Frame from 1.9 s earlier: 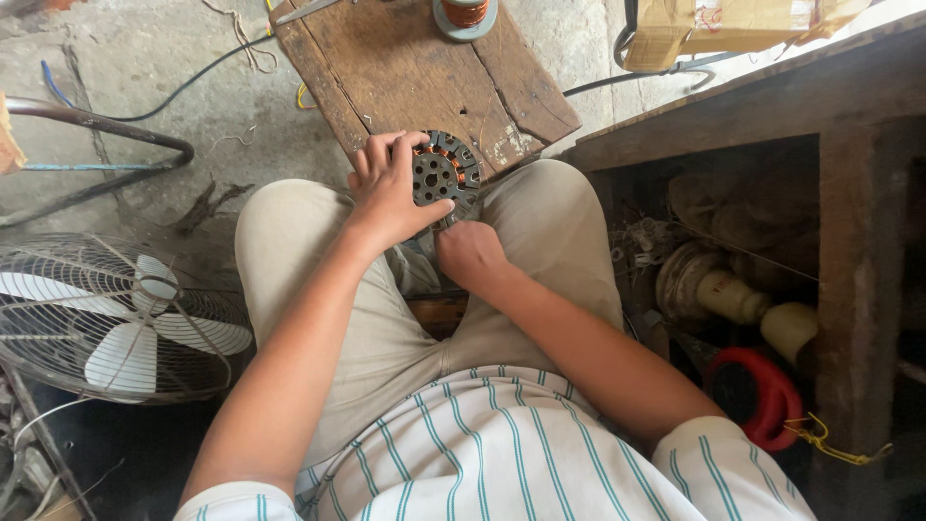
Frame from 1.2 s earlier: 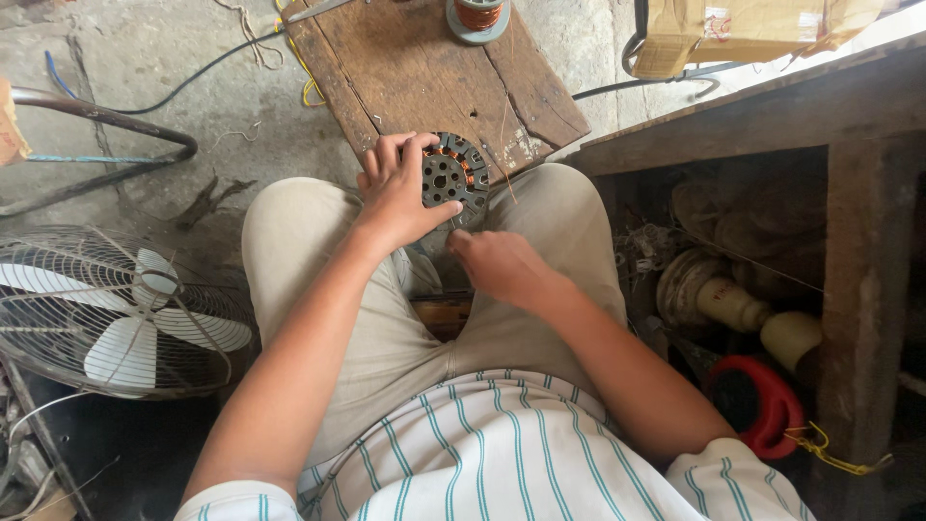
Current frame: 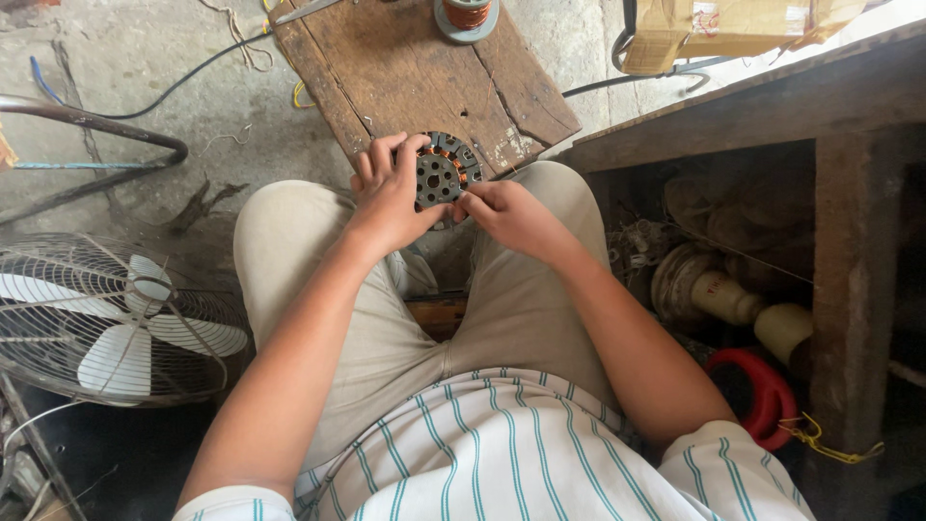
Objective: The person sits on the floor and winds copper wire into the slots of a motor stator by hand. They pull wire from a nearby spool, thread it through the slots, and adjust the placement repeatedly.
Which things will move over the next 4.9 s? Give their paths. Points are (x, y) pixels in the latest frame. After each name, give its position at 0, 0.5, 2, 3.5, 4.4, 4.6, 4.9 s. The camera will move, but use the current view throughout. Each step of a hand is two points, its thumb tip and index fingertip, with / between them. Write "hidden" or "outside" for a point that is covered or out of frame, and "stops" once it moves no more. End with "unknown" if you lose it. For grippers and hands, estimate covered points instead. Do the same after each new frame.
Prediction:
thin copper wire strand: (464, 190) (473, 207) (455, 224) (463, 182) (533, 127) (542, 122) (542, 83)
right hand: (466, 201)/(464, 222) (480, 218)/(493, 229) (449, 241)/(465, 245) (461, 194)/(463, 214) (483, 215)/(491, 208) (506, 198)/(499, 178) (558, 91)/(552, 78)

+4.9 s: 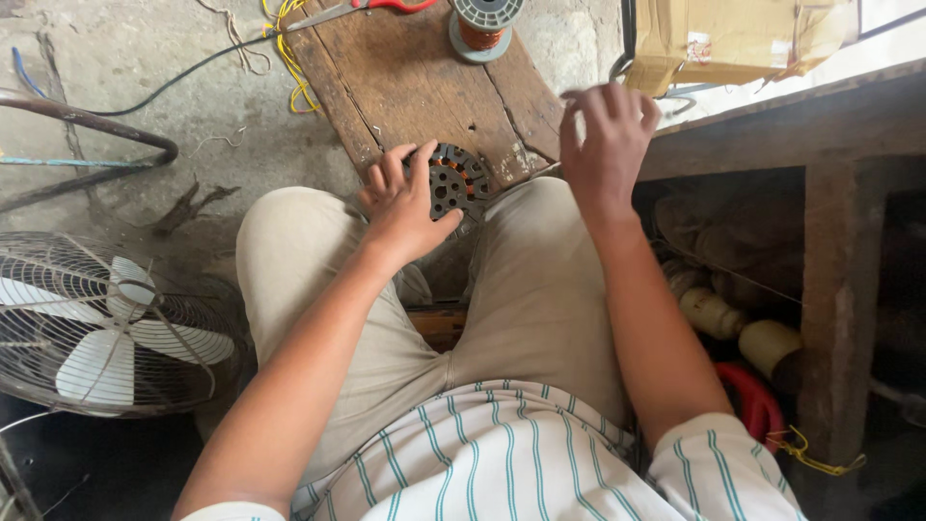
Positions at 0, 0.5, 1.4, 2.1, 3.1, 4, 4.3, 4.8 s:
round slotted motor stator: (449, 185) (448, 186) (450, 187) (452, 183) (456, 184) (472, 190) stops
grey spool of copper wire: (483, 22) (483, 22) (483, 22) (483, 22) (483, 22) (502, 86) (502, 81) (499, 78)
thin copper wire strand: (557, 101) hidden hidden (489, 115) (548, 164) (559, 165) hidden hidden
left hand: (456, 218)/(429, 142) (457, 218)/(430, 143) (459, 218)/(430, 145) (458, 218)/(431, 141) (465, 215)/(450, 123) (461, 212)/(497, 95) (459, 210)/(490, 86) (457, 205)/(487, 84)
right hand: (572, 110)/(567, 98) outside outside (506, 107)/(491, 104) (571, 163)/(552, 163) (568, 170)/(557, 168) (610, 169)/(590, 177) (621, 121)/(660, 81)

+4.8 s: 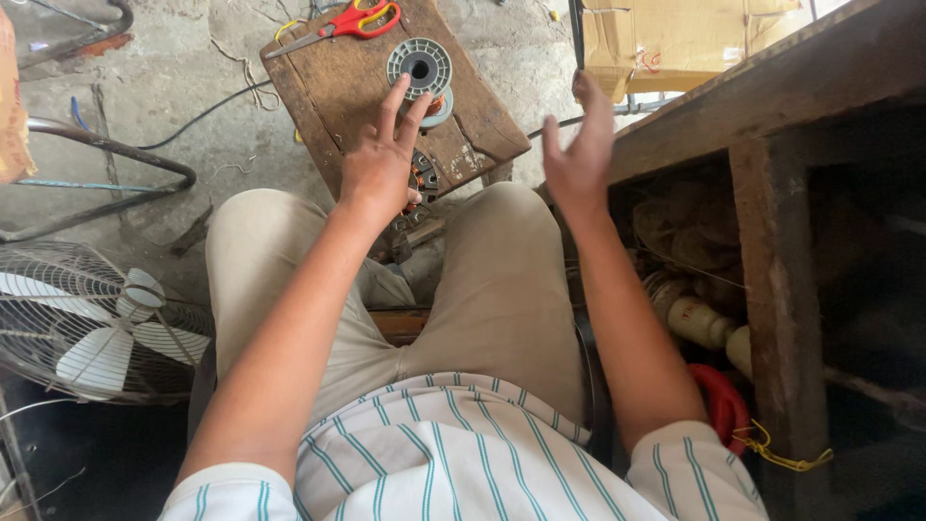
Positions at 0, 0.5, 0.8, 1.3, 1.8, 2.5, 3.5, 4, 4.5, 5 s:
round slotted motor stator: (418, 181) (417, 184) (418, 187) (423, 187) (422, 190) (419, 190) (421, 200) (426, 192) (427, 198) (433, 198)
grey spool of copper wire: (421, 80) (415, 81) (410, 97) (412, 80) (413, 86) (409, 89) (413, 98) (419, 96) (422, 98) (427, 98)
left hand: (410, 203)/(420, 90) (406, 202)/(418, 99) (411, 199)/(421, 105) (420, 199)/(409, 110) (431, 205)/(410, 94) (427, 206)/(407, 101) (438, 214)/(416, 109) (439, 209)/(421, 108) (443, 213)/(425, 111) (445, 211)/(428, 112)
right hand: (548, 118)/(576, 80) (457, 22)/(444, 33) (385, 43)/(368, 73) (558, 90)/(542, 107) (599, 110)/(669, 70) (453, 36)/(450, 49) (577, 131)/(586, 134) (440, 146)/(462, 84) (468, 132)/(481, 123) (472, 115)/(477, 96)

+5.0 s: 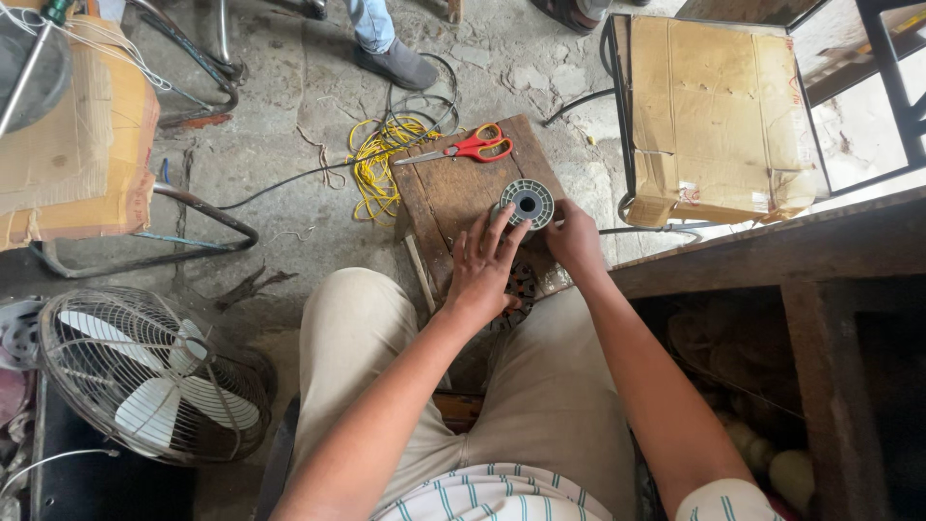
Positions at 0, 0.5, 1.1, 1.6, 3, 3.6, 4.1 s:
right hand: (545, 219)/(549, 204) (517, 255)/(539, 217) (546, 236)/(551, 229) (547, 239)/(551, 232) (543, 240)/(548, 234) stops

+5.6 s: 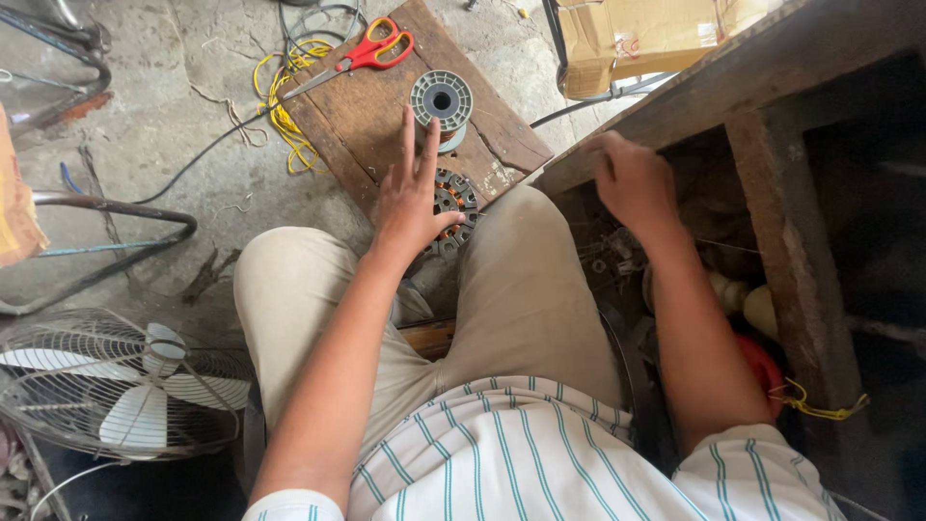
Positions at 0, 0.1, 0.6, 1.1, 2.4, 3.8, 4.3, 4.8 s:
grey spool of copper wire: (441, 110) (440, 112) (447, 110) (444, 110) (447, 114) (448, 109) (454, 118) (409, 86)
thin copper wire strand: hidden hidden hidden hidden hidden (503, 172) (487, 172) (474, 171)
left hand: (463, 226)/(431, 119) (468, 224)/(430, 115) (465, 222)/(436, 119) (464, 222)/(434, 120) (467, 225)/(433, 121) (469, 216)/(416, 127) (464, 226)/(431, 118) (468, 224)/(412, 124)
right hand: (595, 153)/(588, 148) (613, 137)/(606, 134) (597, 152)/(594, 130) (481, 120)/(479, 76) (601, 135)/(608, 114) (532, 187)/(514, 171) (642, 138)/(634, 124) (496, 189)/(469, 169)

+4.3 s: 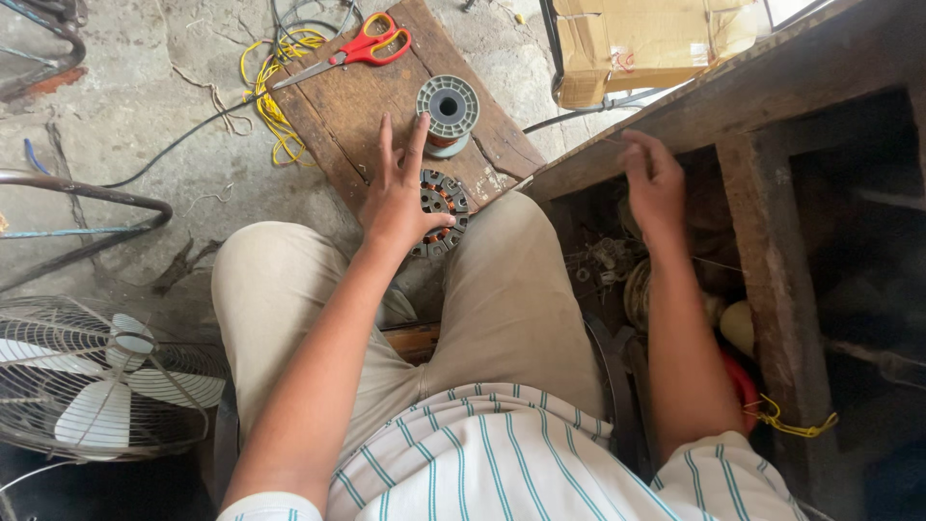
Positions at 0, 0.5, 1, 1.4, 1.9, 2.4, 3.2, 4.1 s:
round slotted motor stator: (435, 213) (439, 214) (435, 209) (440, 213) (427, 204) (413, 203) stops
grey spool of copper wire: (447, 116) (405, 79) stops
thin copper wire strand: (478, 171) (464, 170) (468, 208) (460, 223) (452, 216) (440, 216) (443, 217) (445, 222)
left hand: (452, 225)/(424, 114) (456, 223)/(404, 120) (450, 221)/(420, 163) (451, 230)/(425, 172) (438, 222)/(416, 163) (424, 215)/(402, 156) (424, 218)/(413, 160) (419, 221)/(420, 163)
right hand: (630, 145)/(622, 131) (486, 189)/(460, 168) (468, 162)/(463, 140) (463, 226)/(463, 190) (454, 220)/(465, 209) (444, 215)/(449, 218) (450, 219)/(448, 225) (444, 228)/(445, 237)

